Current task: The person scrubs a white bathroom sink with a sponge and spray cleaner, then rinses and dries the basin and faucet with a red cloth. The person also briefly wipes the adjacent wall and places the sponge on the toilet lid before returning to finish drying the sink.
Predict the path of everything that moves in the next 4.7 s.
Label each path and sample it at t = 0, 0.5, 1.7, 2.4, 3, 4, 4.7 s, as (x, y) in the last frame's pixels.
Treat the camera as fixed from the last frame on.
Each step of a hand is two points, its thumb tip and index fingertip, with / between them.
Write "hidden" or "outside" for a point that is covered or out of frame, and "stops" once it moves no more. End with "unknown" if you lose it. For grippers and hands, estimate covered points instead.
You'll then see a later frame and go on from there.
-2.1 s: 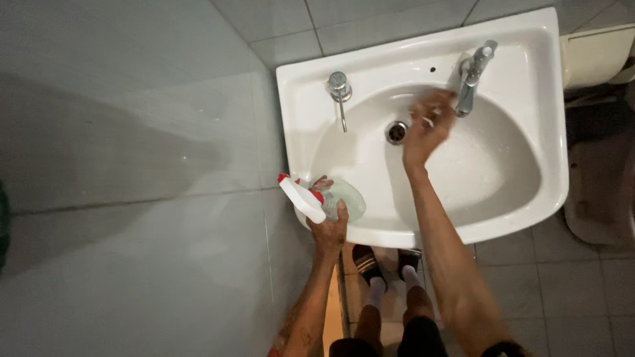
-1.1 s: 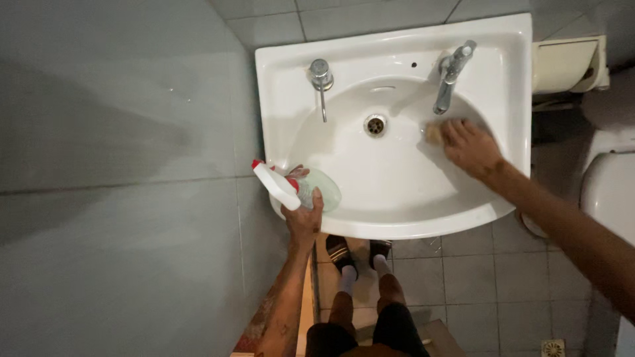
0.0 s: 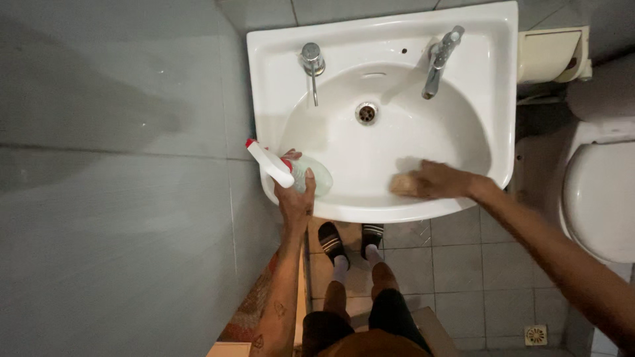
spray bottle with white and red trigger: (292, 172) (295, 173) (289, 180) (284, 186) (291, 182) (292, 176) (302, 170)
wooden scrub brush: (407, 184) (375, 176) (330, 167) (335, 186) (357, 190) (500, 174) (504, 108)
left hand: (309, 172)/(293, 157) (311, 174)/(294, 156) (311, 179)/(289, 162) (303, 181)/(279, 167) (311, 179)/(290, 164) (312, 177)/(295, 162) (321, 170)/(295, 153)
right hand: (411, 194)/(416, 188) (383, 182)/(380, 169) (335, 176)/(332, 159) (336, 198)/(335, 188) (365, 199)/(360, 188) (482, 187)/(495, 171) (505, 131)/(510, 102)

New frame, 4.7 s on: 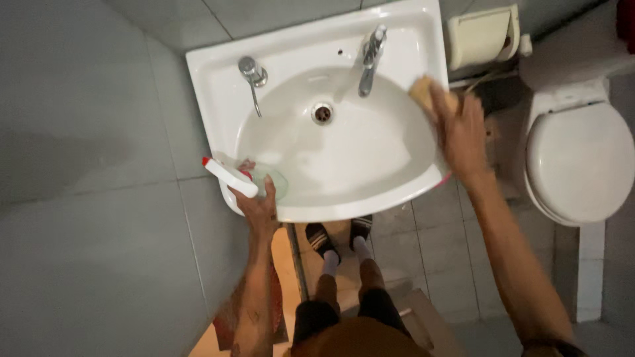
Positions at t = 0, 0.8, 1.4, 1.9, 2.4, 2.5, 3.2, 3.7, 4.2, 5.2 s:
spray bottle with white and red trigger: (250, 180) (332, 149) (329, 149) (320, 149) (255, 168) (253, 163) (226, 152) (210, 156) (225, 166) (218, 174)
wooden scrub brush: (433, 98) (443, 71) (430, 56) (369, 196) (358, 204) (332, 193) (318, 194) (301, 179) (286, 193) (324, 203)
left hand: (270, 178)/(241, 165) (352, 150)/(329, 136) (350, 150)/(327, 138) (342, 151)/(318, 140) (278, 158)/(244, 150) (275, 156)/(241, 149) (253, 143)/(215, 132) (236, 152)/(204, 143) (245, 164)/(214, 148) (242, 175)/(220, 160)
right hand: (437, 120)/(436, 93) (444, 87)/(442, 57) (435, 77)/(427, 46) (384, 208)/(376, 180) (371, 210)/(359, 184) (348, 205)/(335, 180) (330, 204)/(315, 179) (305, 192)/(301, 168) (286, 206)/(292, 184) (324, 212)/(334, 190)

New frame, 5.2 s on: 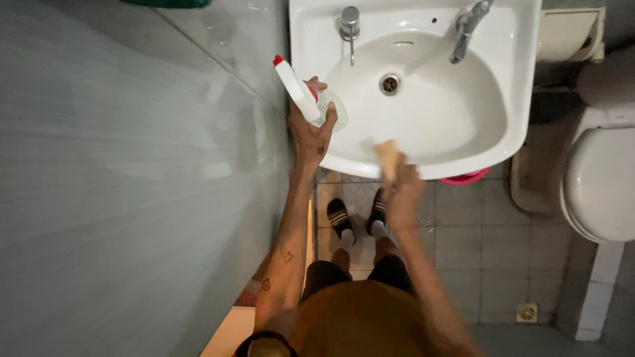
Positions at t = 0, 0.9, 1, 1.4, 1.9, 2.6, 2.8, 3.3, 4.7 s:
spray bottle with white and red trigger: (314, 100) (344, 190) (345, 192) (343, 193) (328, 199) (304, 185) (297, 176) (291, 169) (321, 109)
wooden scrub brush: (389, 161) (454, 167) (432, 169) (462, 165) (352, 174) (296, 107) (290, 95) (288, 68) outside
left hand: (334, 107)/(321, 85) (357, 195)/(350, 175) (355, 198)/(344, 172) (352, 198)/(339, 167) (339, 198)/(325, 184) (318, 191)/(302, 177) (312, 182)/(300, 171) (302, 171)/(294, 159) (334, 103)/(323, 79)
right hand: (386, 170)/(403, 150) (432, 178)/(455, 163) (424, 179)/(446, 163) (443, 172)/(468, 161) (358, 186)/(361, 160) (301, 124)/(302, 101) (293, 108)/(299, 88) (293, 79)/(300, 57) (370, 17)/outside

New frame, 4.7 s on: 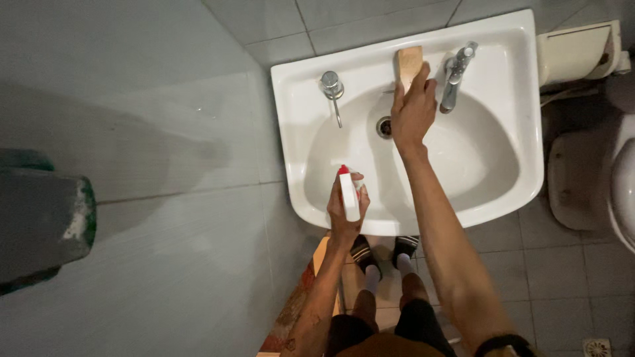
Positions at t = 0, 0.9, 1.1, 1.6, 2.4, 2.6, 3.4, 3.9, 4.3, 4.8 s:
spray bottle with white and red trigger: (350, 196) (358, 197) (356, 192) (356, 198) (353, 198) (352, 199) (357, 194) (391, 158) (384, 140) (383, 144)
wooden scrub brush: (410, 68) (415, 78) (422, 80) (483, 117) (504, 152) (497, 178) (428, 213) (524, 202) (503, 176) (465, 133)
left hand: (363, 187)/(349, 167) (368, 187)/(357, 174) (367, 187)/(354, 172) (369, 188)/(359, 174) (369, 192)/(359, 178) (369, 194)/(357, 178) (375, 192)/(365, 180) (421, 164)/(401, 153) (417, 149)/(392, 133) (467, 138)/(443, 132)
right hand: (387, 91)/(409, 65) (386, 98)/(403, 69) (414, 102)/(432, 83) (475, 133)/(499, 112) (507, 168)/(520, 142) (499, 191)/(503, 168) (433, 221)/(441, 208) (546, 197)/(516, 204) (526, 170)/(491, 176) (484, 127)/(459, 138)

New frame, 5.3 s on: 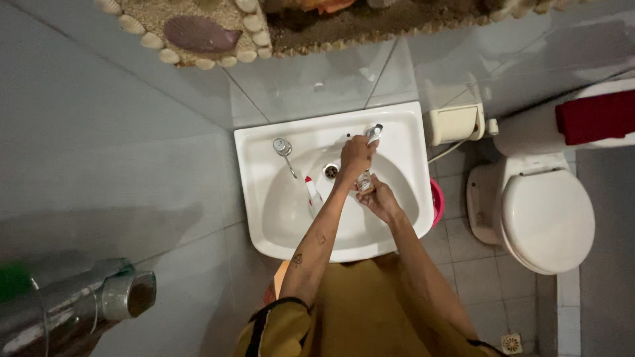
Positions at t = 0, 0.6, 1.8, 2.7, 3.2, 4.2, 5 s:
wooden scrub brush: (364, 182) hidden hidden (369, 192) (370, 190) (365, 195) (359, 211)
left hand: (378, 144)/(370, 150) (379, 144)/(370, 134) (388, 137)/(382, 147) (390, 150)/(377, 123) (388, 150)/(376, 123) (376, 145)/(382, 136) (354, 183)/(339, 165)
right hand: (374, 175)/(359, 179) (368, 176)/(358, 176) (369, 171)/(356, 173) (376, 182)/(363, 187) (378, 181)/(365, 187) (362, 186)/(359, 184) (357, 222)/(365, 206)

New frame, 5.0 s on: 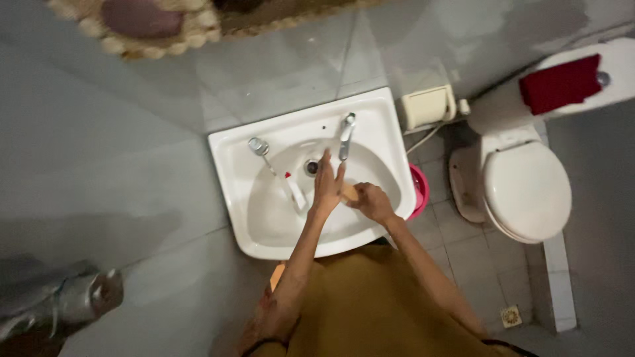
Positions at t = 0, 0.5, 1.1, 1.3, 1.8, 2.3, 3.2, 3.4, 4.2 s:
wooden scrub brush: (350, 193) (360, 196) (532, 238) (626, 258) outside outside outside outside outside
red cloth: (561, 84) (561, 84) (561, 84) (561, 84) (561, 84) (561, 84) (587, 114) (620, 110) (581, 184)
left hand: (343, 165)/(327, 149) (342, 190)/(345, 183) (510, 226)/(504, 214) (589, 240)/(580, 228) outside outside outside outside outside/(617, 165)
right hand: (350, 205)/(357, 188) (368, 198)/(360, 194) (540, 244)/(519, 230) (626, 264)/(606, 249) outside outside outside outside outside

